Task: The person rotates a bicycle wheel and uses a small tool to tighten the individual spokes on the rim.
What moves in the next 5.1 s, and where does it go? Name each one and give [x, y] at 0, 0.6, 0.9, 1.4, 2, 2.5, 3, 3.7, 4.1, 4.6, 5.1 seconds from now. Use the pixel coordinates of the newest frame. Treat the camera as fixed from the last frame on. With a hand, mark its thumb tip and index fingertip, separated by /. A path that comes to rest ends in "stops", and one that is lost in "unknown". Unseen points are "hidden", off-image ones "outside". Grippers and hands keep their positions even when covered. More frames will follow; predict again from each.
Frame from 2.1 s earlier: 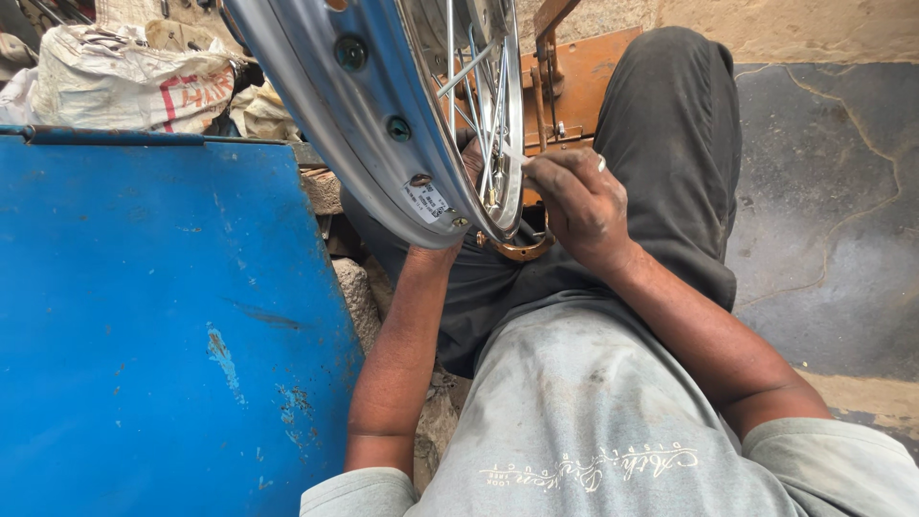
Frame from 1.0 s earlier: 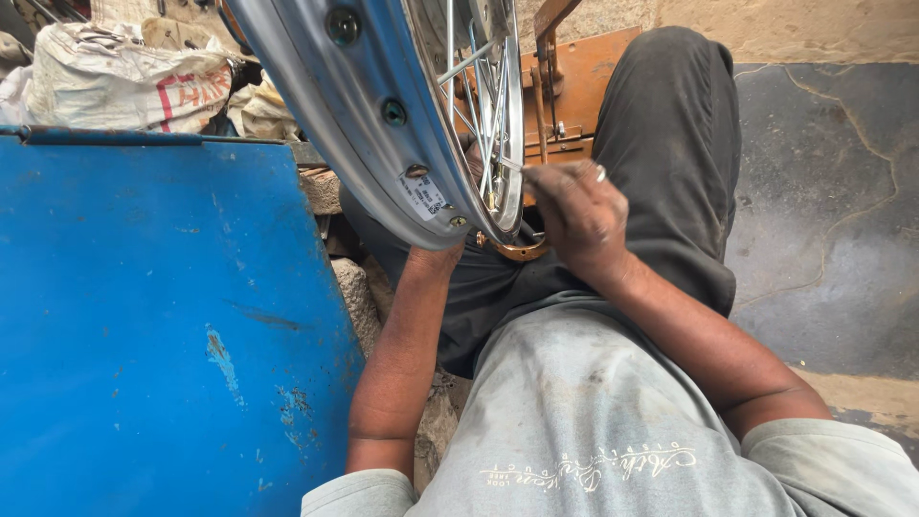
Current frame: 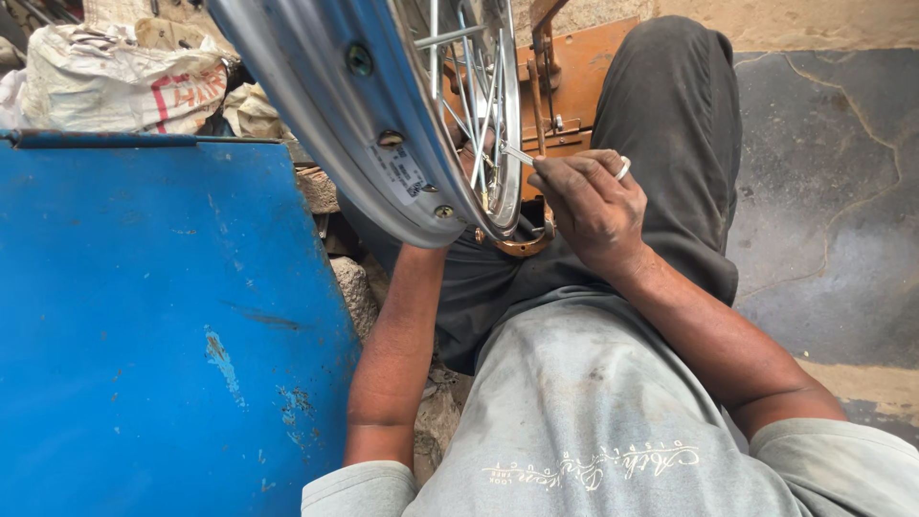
small silver spoke wrench: [531, 161] [514, 166] [515, 165] [560, 115] [542, 172] [534, 132] [530, 168] [562, 135] [550, 119] [527, 153] [545, 124]
left hand: [482, 153]/[476, 125] [479, 148]/[478, 129] [477, 152]/[478, 132] [440, 164]/[465, 135] [475, 178]/[472, 145] [482, 180]/[473, 146] [482, 173]/[476, 142] [483, 143]/[474, 123] [483, 141]/[481, 129] [486, 140]/[489, 132] [479, 135]/[483, 135]
right hand: [531, 172]/[538, 162] [522, 202]/[509, 183] [524, 201]/[520, 181] [580, 101]/[576, 103] [546, 180]/[556, 173] [543, 114]/[536, 113] [546, 171]/[539, 167] [508, 159]/[507, 152] [570, 102]/[557, 109] [538, 146]/[543, 146] [558, 115]/[549, 119]

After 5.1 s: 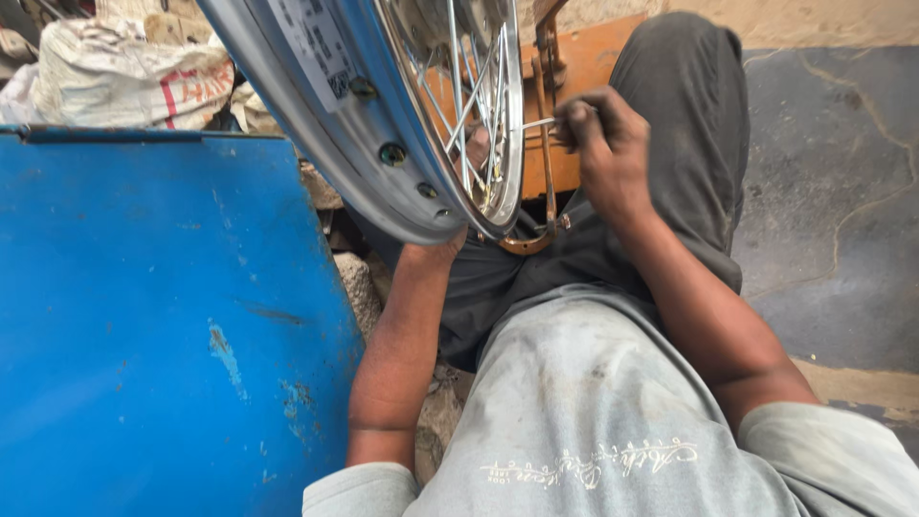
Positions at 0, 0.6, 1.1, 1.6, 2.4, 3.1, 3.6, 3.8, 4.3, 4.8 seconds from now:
small silver spoke wrench: [549, 122] [554, 117] [543, 135] [516, 147] [537, 157] [545, 141] [511, 167] [528, 179] [556, 123] [541, 170]
left hand: [482, 133]/[485, 134] [475, 125]/[477, 137] [468, 140]/[472, 122] [479, 140]/[477, 131] [475, 149]/[468, 139] [475, 149]/[477, 150] [480, 146]/[481, 151] [479, 146]/[481, 152] [457, 160]/[455, 145] [478, 150]/[484, 134]
right hand: [562, 113]/[553, 116] [575, 110]/[566, 114] [562, 129]/[551, 126] [530, 169]/[522, 153] [545, 162]/[544, 155] [568, 132]/[560, 131] [535, 197]/[513, 167] [519, 209]/[506, 166] [576, 118]/[580, 121] [530, 187]/[552, 177]

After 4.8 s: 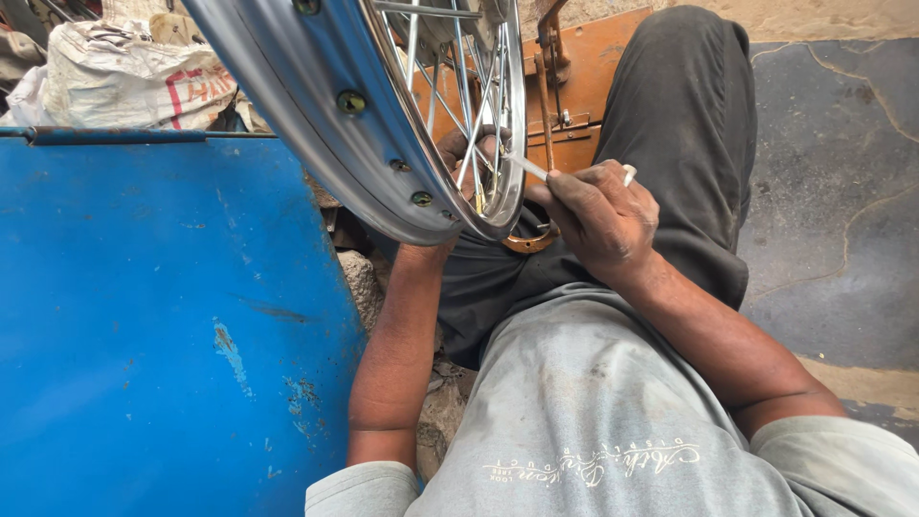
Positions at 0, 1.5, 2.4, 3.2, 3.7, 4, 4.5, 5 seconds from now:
small silver spoke wrench: [538, 171] [528, 121] [526, 124] [536, 124] [546, 115] [530, 139] [522, 143] [539, 100]
left hand: [476, 150]/[482, 134] [485, 163]/[488, 142] [483, 136]/[492, 123] [482, 119]/[498, 121] [488, 116]/[502, 122] [485, 116]/[502, 121] [477, 124]/[487, 126] [442, 144]/[467, 130]
right hand: [527, 187]/[550, 178] [537, 99]/[531, 104] [561, 102]/[552, 108] [555, 112]/[551, 115] [556, 105]/[551, 111] [542, 133]/[536, 127] [518, 150]/[524, 146] [564, 90]/[548, 96]

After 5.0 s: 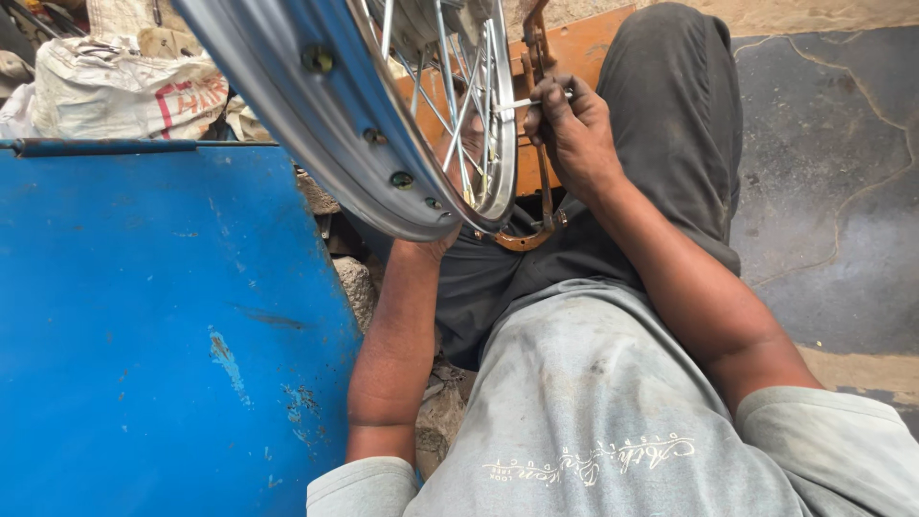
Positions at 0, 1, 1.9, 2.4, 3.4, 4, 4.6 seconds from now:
small silver spoke wrench: [531, 102] [526, 123] [517, 164] [506, 175] [530, 164] [520, 132] [514, 168]
left hand: [437, 148]/[461, 133] [466, 128]/[488, 125] [466, 131]/[484, 142] [465, 137]/[481, 146] [471, 155]/[479, 136] [470, 165]/[468, 136] [474, 146]/[495, 134]
right hand: [555, 91]/[539, 98] [545, 108]/[534, 113] [528, 181]/[524, 167] [516, 214]/[509, 180] [536, 166]/[545, 158] [546, 102]/[533, 109] [515, 211]/[517, 180]

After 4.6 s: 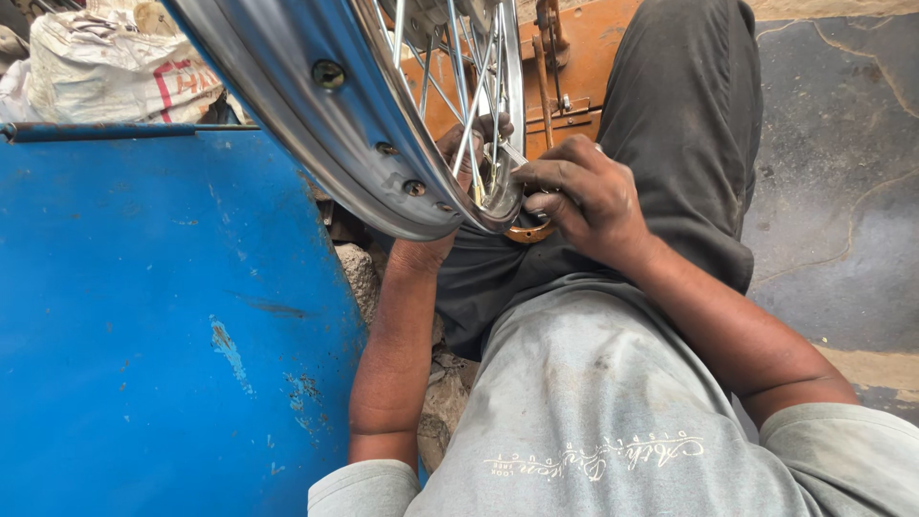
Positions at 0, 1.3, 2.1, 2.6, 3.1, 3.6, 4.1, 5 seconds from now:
small silver spoke wrench: [518, 159] [555, 109] [528, 118] [520, 154] [540, 115] [530, 123] [524, 128] [517, 131]
left hand: [477, 136]/[499, 123] [475, 142]/[484, 123] [445, 165]/[455, 128] [451, 153]/[476, 109] [457, 132]/[466, 110] [486, 126]/[492, 123] [479, 124]/[489, 117] [472, 121]/[483, 109]
right hand: [519, 204]/[521, 172] [582, 96]/[573, 100] [538, 95]/[531, 102] [536, 168]/[537, 156] [554, 102]/[560, 102] [563, 98]/[554, 102] [536, 118]/[534, 119] [533, 123]/[527, 131]

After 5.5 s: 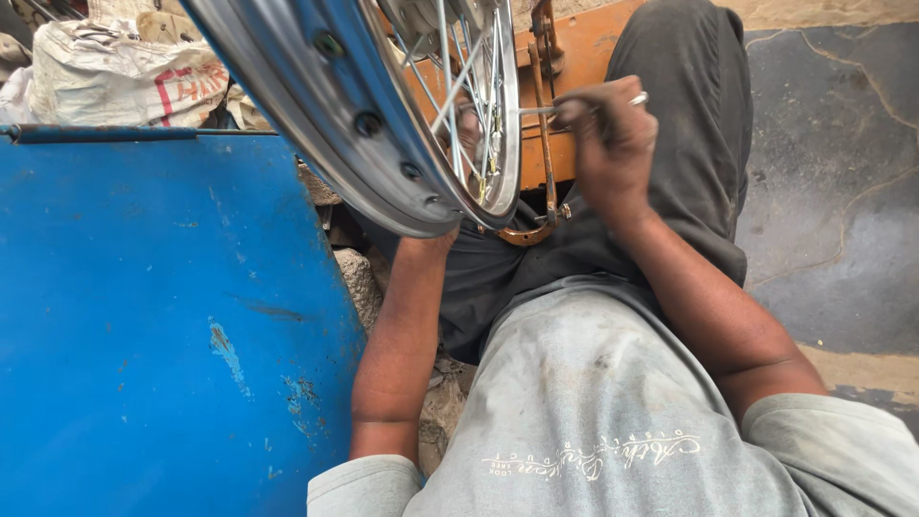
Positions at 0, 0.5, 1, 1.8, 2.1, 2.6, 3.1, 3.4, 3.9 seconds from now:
small silver spoke wrench: [546, 111] [515, 134] [512, 133] [537, 132] [533, 126] [551, 154] [549, 170] [514, 174] [542, 143]
left hand: [469, 133]/[466, 105] [473, 112]/[489, 110] [468, 119]/[488, 113] [470, 123]/[483, 110] [468, 153]/[457, 125] [468, 148]/[474, 148] [464, 164]/[463, 150] [466, 172]/[453, 152] [466, 164]/[458, 137]
right hand: [558, 108]/[558, 114] [506, 150]/[520, 141] [521, 142]/[528, 137] [537, 129]/[536, 126] [552, 122]/[551, 124] [531, 160]/[513, 163] [532, 190]/[506, 174] [534, 175]/[531, 176] [565, 140]/[563, 145]

